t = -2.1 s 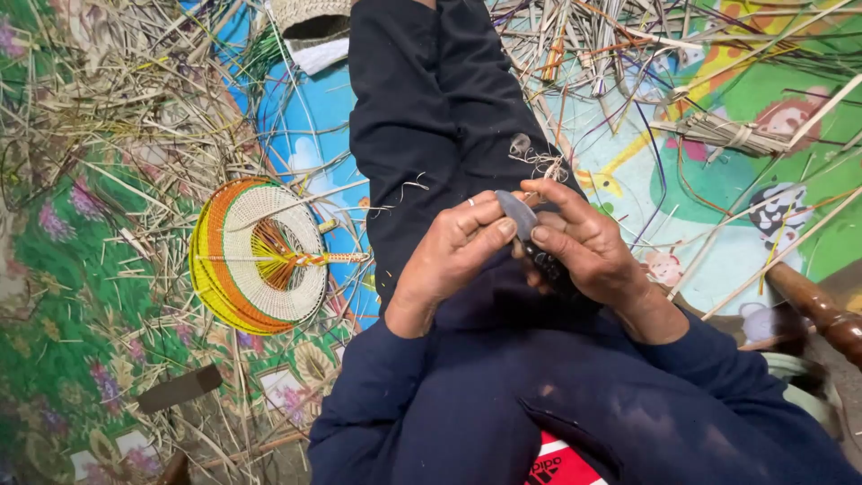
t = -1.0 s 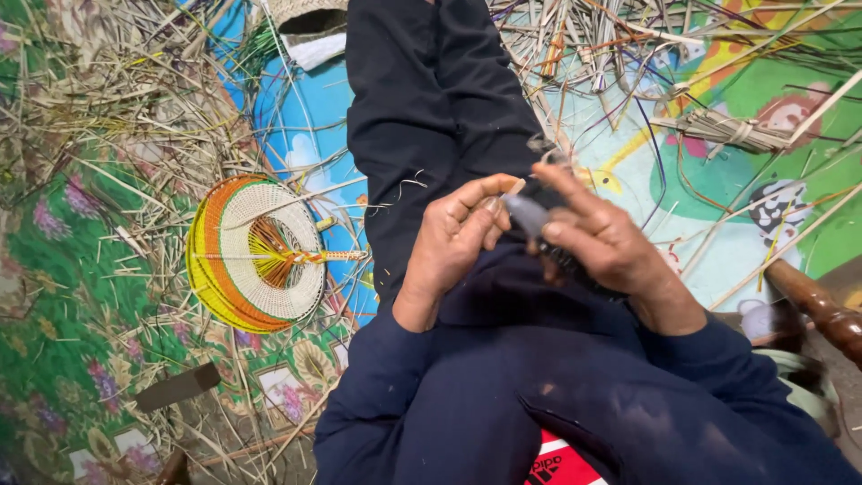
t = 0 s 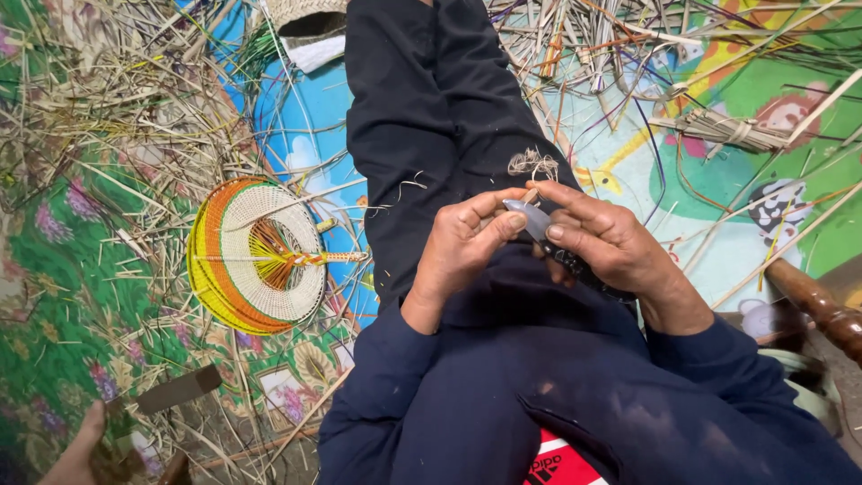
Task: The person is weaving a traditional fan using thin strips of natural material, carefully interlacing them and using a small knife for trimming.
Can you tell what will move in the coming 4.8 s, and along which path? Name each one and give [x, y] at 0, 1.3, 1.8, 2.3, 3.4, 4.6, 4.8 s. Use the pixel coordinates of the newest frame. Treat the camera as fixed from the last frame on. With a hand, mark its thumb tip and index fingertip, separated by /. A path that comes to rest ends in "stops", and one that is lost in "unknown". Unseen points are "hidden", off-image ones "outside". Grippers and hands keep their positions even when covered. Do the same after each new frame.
small knife with black patterned handle: [559, 248] [611, 208] [612, 199] [618, 193] [640, 181] [484, 242] [488, 242]
long thin bamboo strip: [387, 334] hidden hidden outside [435, 12] [510, 56] [521, 74]
right hand: [559, 231]/[537, 184] [608, 165]/[609, 157] [607, 163]/[610, 156] [613, 160]/[613, 154] [636, 150]/[639, 146] [458, 206]/[434, 190] [463, 208]/[440, 191]

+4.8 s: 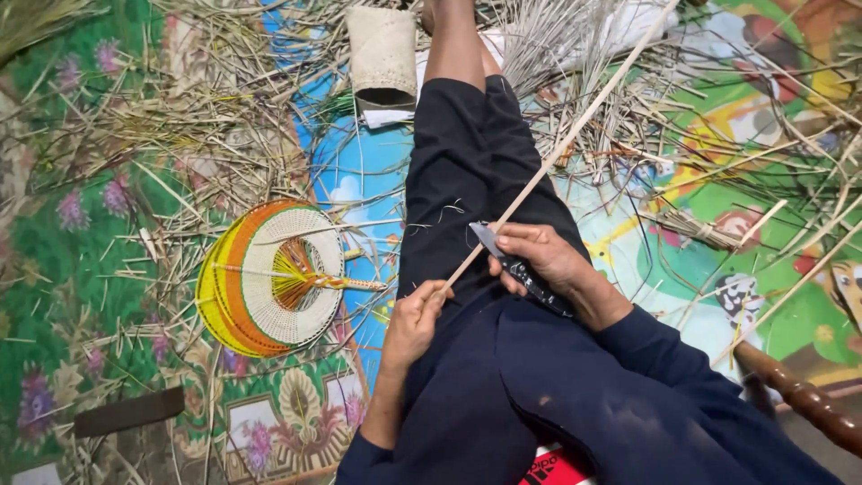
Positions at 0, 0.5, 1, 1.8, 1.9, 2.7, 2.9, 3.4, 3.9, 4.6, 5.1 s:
small knife with black patterned handle: [519, 271] [563, 248] [614, 212] [520, 269] [523, 270] [636, 210] [687, 177] [771, 138] [545, 261] [613, 217] [682, 186]
long thin bamboo strip: [559, 151] [571, 178] [571, 191] [542, 194] [548, 195] [555, 219] [578, 194] [440, 184] [565, 170] [574, 190] [584, 192]
left hand: [441, 297]/[454, 296] [423, 334]/[435, 335] [390, 346]/[402, 349] [488, 251]/[496, 247] [489, 252]/[497, 250] [439, 310]/[442, 310] [392, 322]/[394, 320] [358, 309]/[359, 304] [505, 235]/[508, 230] [454, 284]/[454, 279] [399, 312]/[400, 306]
right hand: [503, 240]/[486, 227] [552, 218]/[533, 211] [605, 180]/[598, 188] [513, 241]/[502, 240] [516, 246]/[500, 236] [631, 169]/[628, 177] [683, 133]/[671, 137] [806, 79]/[791, 86] [533, 227]/[514, 206] [606, 182]/[589, 180] [675, 146]/[666, 154]

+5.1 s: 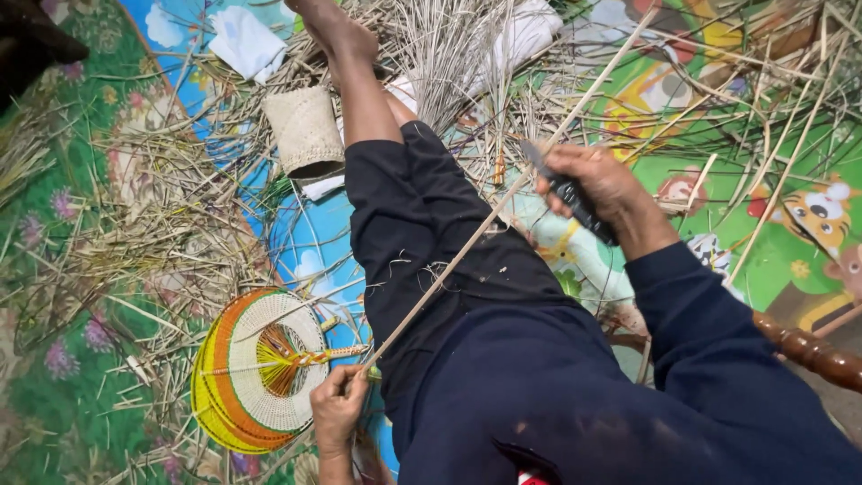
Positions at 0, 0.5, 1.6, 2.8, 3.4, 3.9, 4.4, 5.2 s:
small knife with black patterned handle: [568, 193] [682, 119] [517, 251] [499, 264] [462, 217] [451, 317] [472, 271] [466, 301]
long thin bamboo strip: [492, 218] [417, 233] [509, 185] [371, 206] [426, 228] [444, 215] [457, 227] [461, 221]
left hand: [363, 377]/[362, 371] [301, 419]/[302, 420] [394, 351]/[399, 332] [374, 335]/[373, 311] [381, 380]/[388, 380] [404, 351]/[407, 331] [397, 386]/[402, 366] [405, 365]/[406, 349]
right hand: [550, 160]/[545, 169] [690, 45]/[676, 65] [499, 224]/[483, 215] [476, 235]/[472, 259] [440, 195]/[441, 198] [433, 301]/[411, 302] [462, 250]/[439, 245] [442, 280]/[425, 280]

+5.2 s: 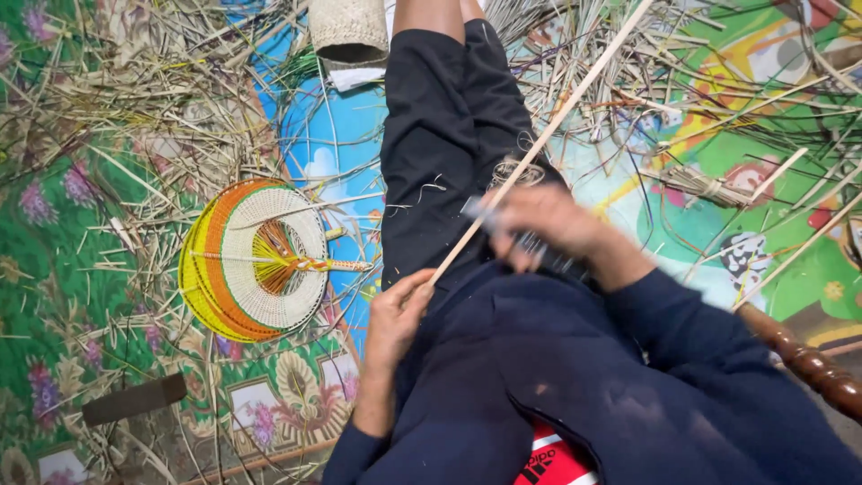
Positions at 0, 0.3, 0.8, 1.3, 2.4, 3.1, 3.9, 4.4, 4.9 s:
small knife with black patterned handle: [525, 242] [522, 247] [588, 183] [577, 171] [535, 209] [605, 149] [572, 191] [565, 191] [564, 191]
long thin bamboo strip: [541, 143] [547, 143] [546, 158] [556, 122] [549, 116] [577, 115] [600, 105] stops
left hand: [432, 290]/[435, 274] [438, 288]/[447, 273] [400, 323]/[410, 309] [426, 300]/[438, 290] [447, 257]/[452, 235] [427, 281]/[430, 261] [432, 280]/[433, 263] stops
right hand: [504, 212]/[482, 206] [506, 222]/[481, 214] [573, 152]/[559, 158] [565, 140]/[554, 148] [520, 178]/[498, 170] [595, 109]/[577, 103] [561, 154]/[543, 142] [555, 154]/[541, 155] [556, 154]/[542, 154]

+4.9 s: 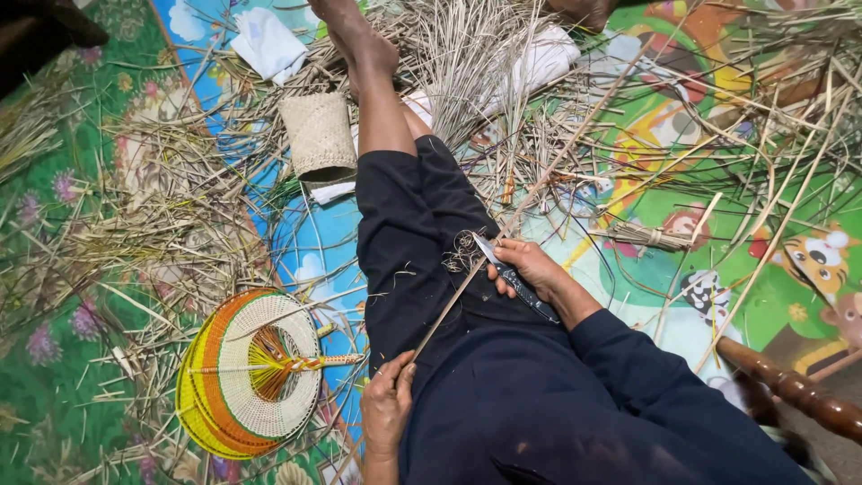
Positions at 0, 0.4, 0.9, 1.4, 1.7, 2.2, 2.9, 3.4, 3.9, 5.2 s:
small knife with black patterned handle: [512, 279] [512, 278] [512, 278] [511, 277] [511, 277] [511, 278] [478, 323] [497, 293] [514, 281] [549, 237]
long thin bamboo strip: [521, 210] [522, 211] [522, 211] [520, 212] [520, 212] [518, 214] [484, 227] [486, 242] [478, 264] [461, 271]
left hand: [411, 371]/[410, 354] [411, 369]/[411, 352] [411, 368]/[411, 352] [411, 368]/[409, 352] [411, 368]/[409, 353] [410, 370]/[408, 353] [422, 348]/[423, 335] [406, 359]/[407, 348] [381, 380]/[383, 369] [324, 414]/[330, 395]
right hand: [498, 250]/[488, 252] [498, 250]/[489, 252] [497, 250]/[488, 252] [497, 249]/[488, 251] [497, 250]/[488, 253] [496, 252]/[488, 254] [455, 306]/[443, 306] [478, 267]/[462, 268] [497, 253]/[477, 248] [532, 203]/[526, 202]

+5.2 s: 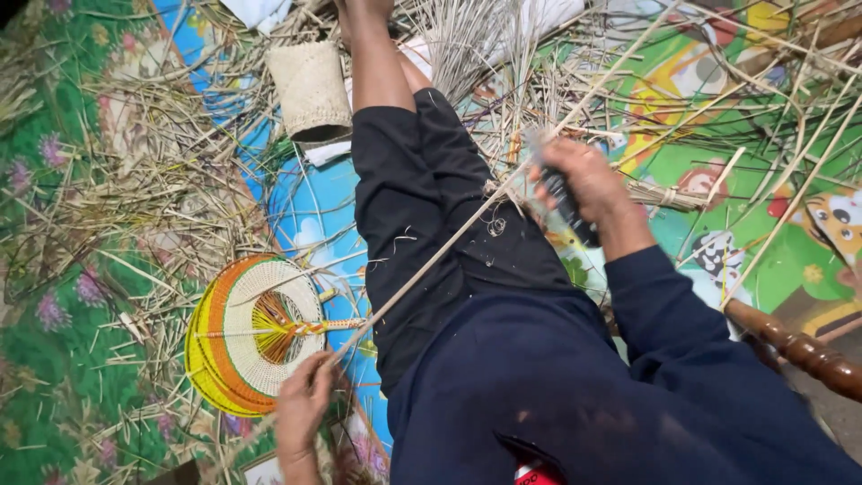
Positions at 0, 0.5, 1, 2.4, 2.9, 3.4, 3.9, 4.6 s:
small knife with black patterned handle: [560, 191] [477, 279] [509, 250] [562, 243] [492, 262] [558, 219] [708, 155] [505, 279]
long thin bamboo strip: [465, 229] [446, 251] [449, 253] [421, 255] [444, 256] [426, 288] [355, 317] [439, 246]
left hand: [328, 371]/[333, 352] [434, 270]/[431, 269] [422, 286]/[420, 286] [404, 284]/[407, 272] [434, 273]/[434, 271] [416, 302]/[415, 302] [348, 326]/[350, 323] [419, 277]/[425, 263]
right hand: [543, 154]/[537, 152] [454, 251]/[446, 248] [490, 218]/[488, 223] [549, 198]/[542, 203] [477, 230]/[466, 219] [547, 186]/[537, 187] [729, 104]/[718, 93] [488, 255]/[467, 237]

